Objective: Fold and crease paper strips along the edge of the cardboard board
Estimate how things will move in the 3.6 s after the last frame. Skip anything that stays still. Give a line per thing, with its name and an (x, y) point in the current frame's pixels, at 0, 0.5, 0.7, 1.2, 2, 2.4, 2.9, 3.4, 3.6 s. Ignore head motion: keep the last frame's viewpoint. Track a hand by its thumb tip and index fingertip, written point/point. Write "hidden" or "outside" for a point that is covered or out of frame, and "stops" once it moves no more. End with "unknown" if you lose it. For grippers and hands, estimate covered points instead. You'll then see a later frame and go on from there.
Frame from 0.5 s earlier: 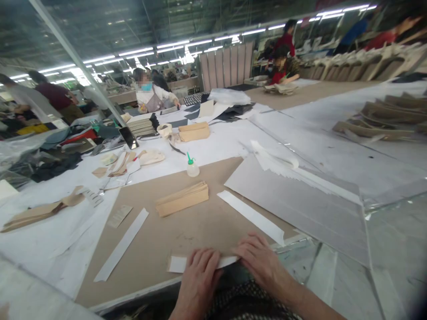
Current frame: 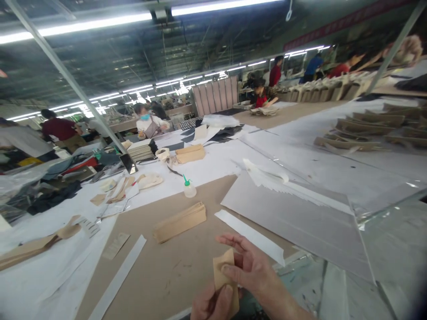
tan strip with white lining: (225, 278) (229, 297) (218, 291) (210, 288) (220, 305) (218, 319) outside outside outside
right hand: (226, 267)/(223, 238) (219, 276)/(218, 281) (216, 281)/(213, 286) (213, 279)/(210, 287) (205, 283)/(207, 289) (212, 292)/(217, 279) (219, 293)/(227, 302) (212, 294)/(234, 307) (213, 285)/(234, 312)

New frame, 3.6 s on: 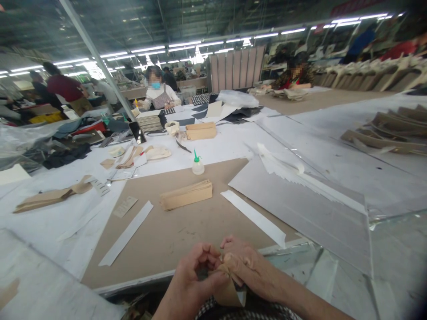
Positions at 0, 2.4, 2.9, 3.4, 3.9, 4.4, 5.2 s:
tan strip: hidden hidden outside (69, 268) (209, 262) (201, 243) (202, 242)
left hand: (226, 275)/(220, 263) (41, 269)/(32, 266) outside (85, 297)/(105, 284) (175, 260)/(179, 257) (174, 255)/(174, 248) (198, 250)/(203, 245)

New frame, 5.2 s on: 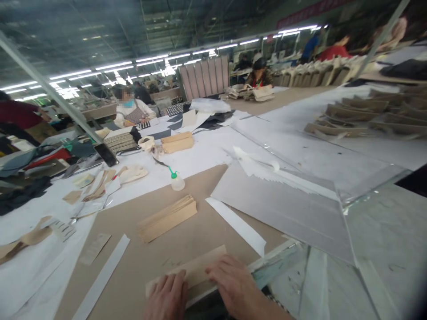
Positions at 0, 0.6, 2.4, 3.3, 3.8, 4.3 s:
white paper strip: (238, 224) (236, 223) (200, 256) outside outside (184, 280)
left hand: (183, 284)/(189, 275) (241, 229)/(238, 229) (186, 236)/(201, 243) unknown
right hand: (219, 277)/(209, 282) (293, 251)/(280, 253) (229, 223)/(218, 216) outside (219, 309)/(228, 317) (220, 260)/(225, 262)

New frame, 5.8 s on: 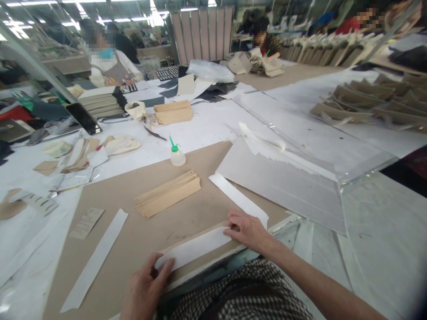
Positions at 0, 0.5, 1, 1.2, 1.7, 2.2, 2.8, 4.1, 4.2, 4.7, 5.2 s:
left hand: (171, 260)/(167, 264) (161, 259)/(160, 268) (161, 261)/(155, 270) (161, 261)/(155, 271) (165, 267)/(171, 259) (164, 277)/(177, 260) (198, 264)/(204, 248) (226, 248)/(230, 237) stops
right hand: (227, 229)/(232, 232) (223, 228)/(230, 230) (222, 228)/(230, 231) (222, 227)/(230, 230) (228, 230)/(219, 234) (236, 223)/(226, 229) (221, 257)/(206, 247) (247, 237)/(230, 235) (247, 237)/(230, 233) (244, 235)/(226, 232) (241, 237)/(225, 234)

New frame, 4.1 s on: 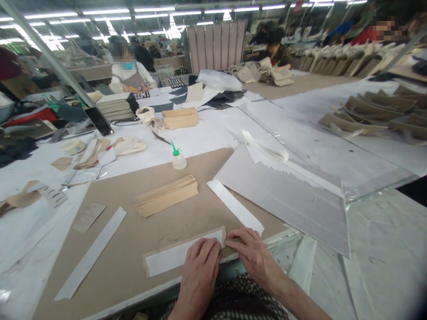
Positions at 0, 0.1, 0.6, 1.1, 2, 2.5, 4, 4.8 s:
left hand: (216, 255)/(221, 245) (217, 256)/(221, 245) (215, 257)/(220, 245) (215, 257)/(220, 243) (214, 261)/(221, 251) (211, 250)/(218, 244) (212, 245)/(218, 232) (212, 245)/(218, 232)
right hand: (239, 247)/(222, 242) (239, 246)/(221, 241) (235, 244)/(218, 239) (232, 246)/(217, 241) (236, 246)/(221, 249) (235, 242)/(222, 241) (232, 234)/(218, 231) (231, 233)/(218, 232)

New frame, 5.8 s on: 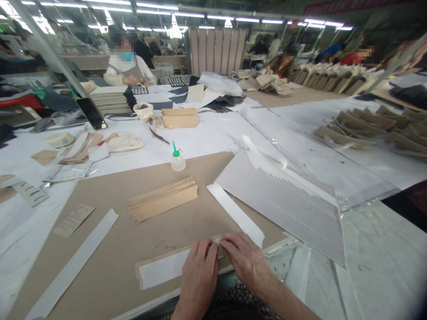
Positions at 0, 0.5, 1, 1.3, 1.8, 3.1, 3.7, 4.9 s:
left hand: (213, 253)/(218, 247) (212, 253)/(218, 247) (212, 252)/(216, 248) (198, 255)/(202, 251) (141, 271)/(139, 273) (129, 282)/(131, 254) (133, 283)/(133, 283) (137, 282)/(140, 285)
right hand: (231, 249)/(219, 246) (233, 249)/(219, 243) (236, 246)/(225, 246) (226, 252)/(217, 250) (199, 252)/(193, 251) (162, 283)/(149, 280) (159, 284)/(142, 281) (156, 285)/(149, 280)

